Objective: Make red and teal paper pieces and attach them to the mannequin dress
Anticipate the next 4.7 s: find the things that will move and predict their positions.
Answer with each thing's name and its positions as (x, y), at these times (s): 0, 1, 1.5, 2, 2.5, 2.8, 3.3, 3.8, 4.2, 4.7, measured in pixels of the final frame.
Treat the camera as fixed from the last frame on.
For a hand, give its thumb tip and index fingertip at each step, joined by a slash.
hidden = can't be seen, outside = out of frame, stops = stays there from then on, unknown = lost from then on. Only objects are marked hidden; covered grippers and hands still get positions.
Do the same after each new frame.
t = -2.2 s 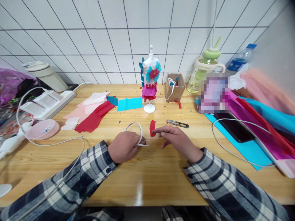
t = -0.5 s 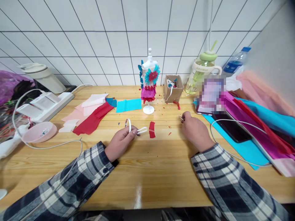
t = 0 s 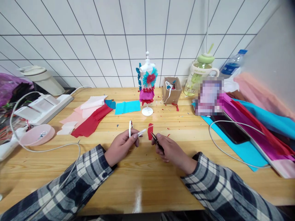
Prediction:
thin white tape roll: (130, 129) (135, 131) (135, 131) (124, 120) (123, 124) stops
black thread snips: (157, 142) (156, 146) (155, 144) (165, 127) (165, 126) (166, 127) (169, 128) stops
left hand: (138, 135)/(139, 139) (142, 139)/(142, 144) (141, 140)/(144, 142) (131, 131)/(132, 125) (137, 134)/(138, 132) (150, 141)/(149, 140) stops
right hand: (157, 132)/(153, 143) (155, 137)/(152, 147) (153, 138)/(153, 148) (166, 129)/(165, 124) (162, 128)/(162, 124) (153, 135)/(153, 136) (153, 140)/(153, 141) stops

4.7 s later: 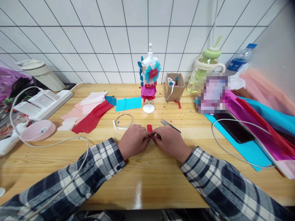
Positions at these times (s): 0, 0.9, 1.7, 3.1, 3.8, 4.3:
small red paper strip: (150, 130) (153, 132) (152, 133) (152, 135) stops

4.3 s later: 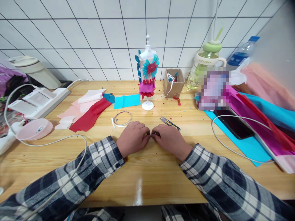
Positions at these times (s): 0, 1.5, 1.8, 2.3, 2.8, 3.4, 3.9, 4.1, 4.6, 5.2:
black thread snips: (170, 123) (170, 123) (170, 123) (162, 121) (162, 127) (162, 128) (162, 128) (162, 127) (171, 124) (171, 124)
small red paper strip: (151, 134) (150, 134) (151, 134) (149, 134) (148, 135) (148, 134) (149, 134) (148, 130) (147, 124) (149, 126)
left hand: (149, 135)/(147, 136) (150, 136)/(151, 133) (147, 134)/(149, 135) (145, 135)/(147, 136) (145, 135)/(146, 136) (145, 134)/(146, 135) (145, 134)/(147, 135) (145, 131)/(146, 133) (146, 125)/(145, 128) (147, 127)/(147, 129)
right hand: (154, 134)/(153, 135) (154, 133)/(155, 135) (153, 133)/(153, 135) (164, 119)/(157, 117) (160, 124)/(156, 123) (168, 127)/(153, 123) (160, 124)/(159, 126) (160, 118)/(157, 119) (150, 126)/(155, 120) (150, 126)/(152, 122)

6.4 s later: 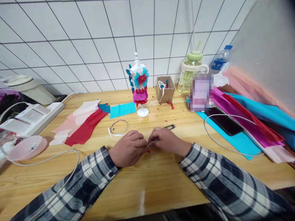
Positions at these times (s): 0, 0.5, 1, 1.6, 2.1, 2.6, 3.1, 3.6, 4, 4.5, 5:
small red paper strip: (148, 149) (145, 136) (147, 142) (150, 147) (150, 147) (151, 148) (146, 140) (145, 134) (147, 136) stops
left hand: (143, 149)/(149, 151) (143, 136)/(141, 141) (143, 142)/(146, 142) (142, 148)/(149, 148) (142, 147)/(150, 148) (144, 147)/(151, 148) (146, 140)/(146, 142) (146, 136)/(145, 138) (147, 138)/(146, 141) (147, 140)/(145, 148) (148, 139)/(147, 138)
right hand: (151, 144)/(148, 145) (147, 140)/(146, 142) (146, 142)/(145, 142) (151, 140)/(150, 144) (151, 142)/(149, 146) (151, 144)/(151, 146) (150, 142)/(150, 144) (145, 138)/(144, 135) (147, 138)/(146, 135) (147, 141)/(148, 139) (148, 138)/(150, 138)

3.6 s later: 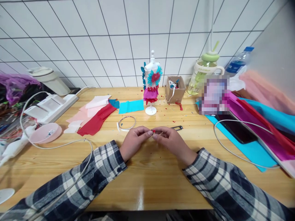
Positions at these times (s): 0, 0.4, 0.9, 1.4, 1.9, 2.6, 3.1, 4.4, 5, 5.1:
left hand: (154, 133)/(153, 136) (155, 135)/(154, 138) (155, 137)/(152, 145) (156, 137)/(155, 136) (157, 139)/(154, 142) (156, 139)/(157, 135) (154, 135)/(153, 137) (155, 137)/(154, 139) (154, 134)/(152, 137) (155, 134)/(153, 138)
right hand: (153, 135)/(151, 132) (155, 136)/(153, 133) (155, 138)/(156, 137) (156, 136)/(157, 136) (155, 138)/(155, 137) (157, 135)/(157, 136) (156, 135)/(157, 136) (156, 134)/(155, 134) stops

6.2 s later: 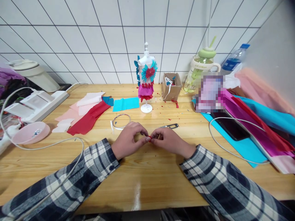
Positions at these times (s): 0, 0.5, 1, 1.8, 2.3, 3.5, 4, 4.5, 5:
black thread snips: (170, 126) (170, 126) (170, 126) (170, 126) (170, 126) (149, 141) stops
small red paper strip: (151, 139) (148, 132) (148, 135) (148, 133) (147, 133) (146, 127) stops
left hand: (150, 137)/(148, 137) (147, 130)/(146, 131) (146, 131)/(145, 133) (147, 132)/(145, 135) (148, 132)/(145, 135) (142, 126)/(141, 128) stops
right hand: (151, 141)/(151, 142) (149, 133)/(147, 135) (149, 136)/(148, 138) (152, 134)/(149, 133) (152, 134)/(149, 134) (148, 136)/(146, 145) stops

